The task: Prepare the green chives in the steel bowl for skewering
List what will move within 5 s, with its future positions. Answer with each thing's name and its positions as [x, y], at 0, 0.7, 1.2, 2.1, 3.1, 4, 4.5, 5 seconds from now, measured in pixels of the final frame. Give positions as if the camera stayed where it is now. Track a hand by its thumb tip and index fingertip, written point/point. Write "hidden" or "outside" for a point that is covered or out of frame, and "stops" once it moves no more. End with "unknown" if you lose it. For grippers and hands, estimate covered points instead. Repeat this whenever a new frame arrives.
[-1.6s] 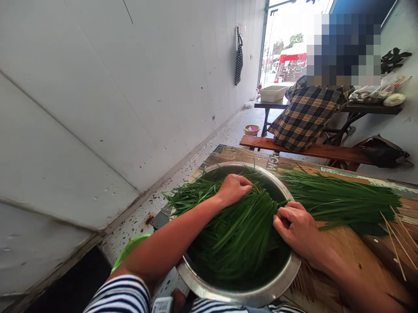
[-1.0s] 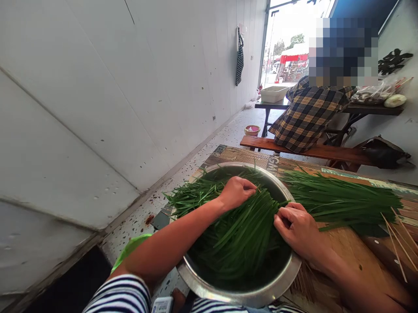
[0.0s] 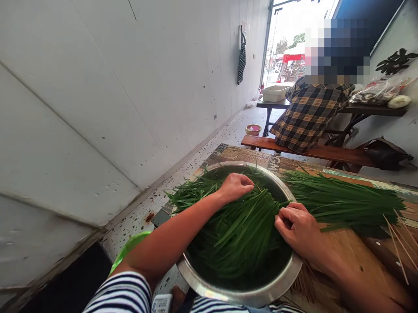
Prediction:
left hand: [253, 187]/[254, 187] [256, 190]/[259, 190] [243, 189]/[244, 189] [248, 189]/[249, 189] [251, 184]/[251, 184] [252, 186]/[255, 185] stops

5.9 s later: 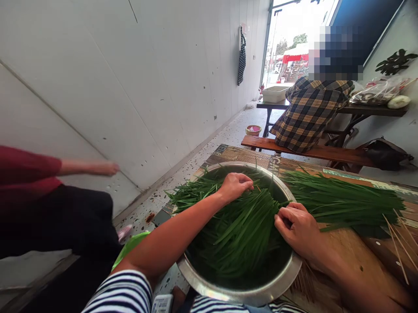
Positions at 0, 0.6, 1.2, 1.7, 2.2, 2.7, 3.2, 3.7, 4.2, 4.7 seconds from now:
left hand: [253, 183]/[254, 185] [254, 184]/[256, 184] [255, 185]/[256, 186] [256, 188]/[259, 189] [235, 178]/[236, 176] [254, 188]/[254, 186] [256, 190]/[257, 191] [254, 186]/[255, 188] [250, 185]/[254, 185] [246, 187]/[247, 186]

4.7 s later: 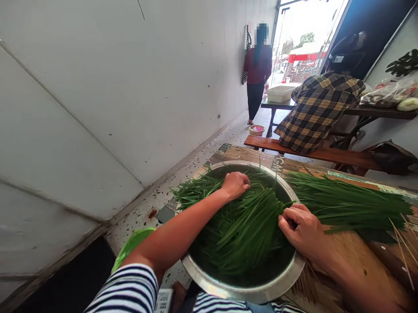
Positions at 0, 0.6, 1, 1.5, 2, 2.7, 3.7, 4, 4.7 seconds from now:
left hand: [249, 186]/[250, 185] [253, 185]/[257, 183] [241, 188]/[240, 180] [234, 180]/[236, 176] [241, 190]/[241, 191] [250, 188]/[258, 187] [256, 187]/[258, 187] [258, 190]/[261, 189] [243, 186]/[245, 186]

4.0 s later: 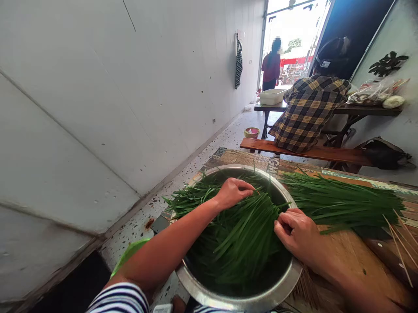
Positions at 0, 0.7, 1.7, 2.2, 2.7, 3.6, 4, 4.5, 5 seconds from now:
left hand: [254, 193]/[256, 193] [239, 190]/[242, 190] [252, 189]/[254, 188] [253, 190]/[256, 189] [244, 193]/[245, 192] [251, 187]/[251, 188] [253, 189]/[254, 189] [254, 189]/[256, 189] [241, 180]/[244, 181]

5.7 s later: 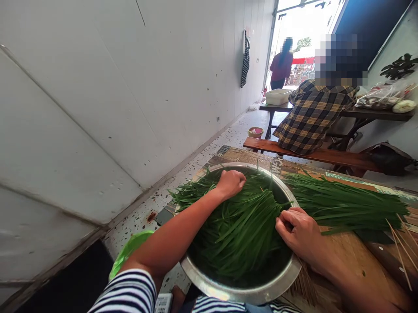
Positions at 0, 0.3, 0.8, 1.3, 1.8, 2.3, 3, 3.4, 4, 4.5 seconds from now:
left hand: [244, 182]/[246, 183] [243, 186]/[247, 187] [237, 186]/[247, 182] [246, 189]/[255, 186] [248, 190]/[257, 187] [249, 189]/[257, 187] [245, 184]/[246, 184] [245, 188]/[242, 188] [251, 185]/[253, 186] [249, 185]/[255, 184]

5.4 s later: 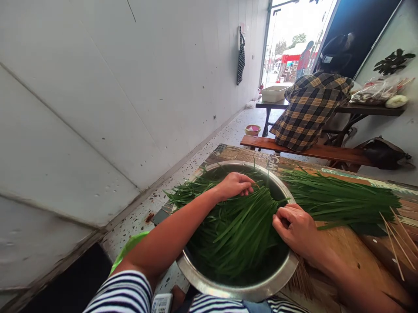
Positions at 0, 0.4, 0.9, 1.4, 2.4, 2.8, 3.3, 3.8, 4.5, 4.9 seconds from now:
left hand: [252, 185]/[256, 185] [252, 186]/[256, 186] [244, 181]/[247, 181] [245, 183]/[244, 184] [249, 185]/[254, 184] [250, 186]/[254, 184] [249, 185]/[254, 184] [249, 186]/[255, 184] [259, 189]/[258, 192] [261, 185]/[256, 193]
right hand: [276, 215]/[285, 229] [276, 214]/[286, 229] [276, 214]/[286, 229] [275, 214]/[286, 229] [275, 214]/[286, 228] [275, 214]/[284, 229] [275, 214]/[285, 229] [276, 214]/[286, 230] [276, 214]/[284, 229] [276, 210]/[275, 217]

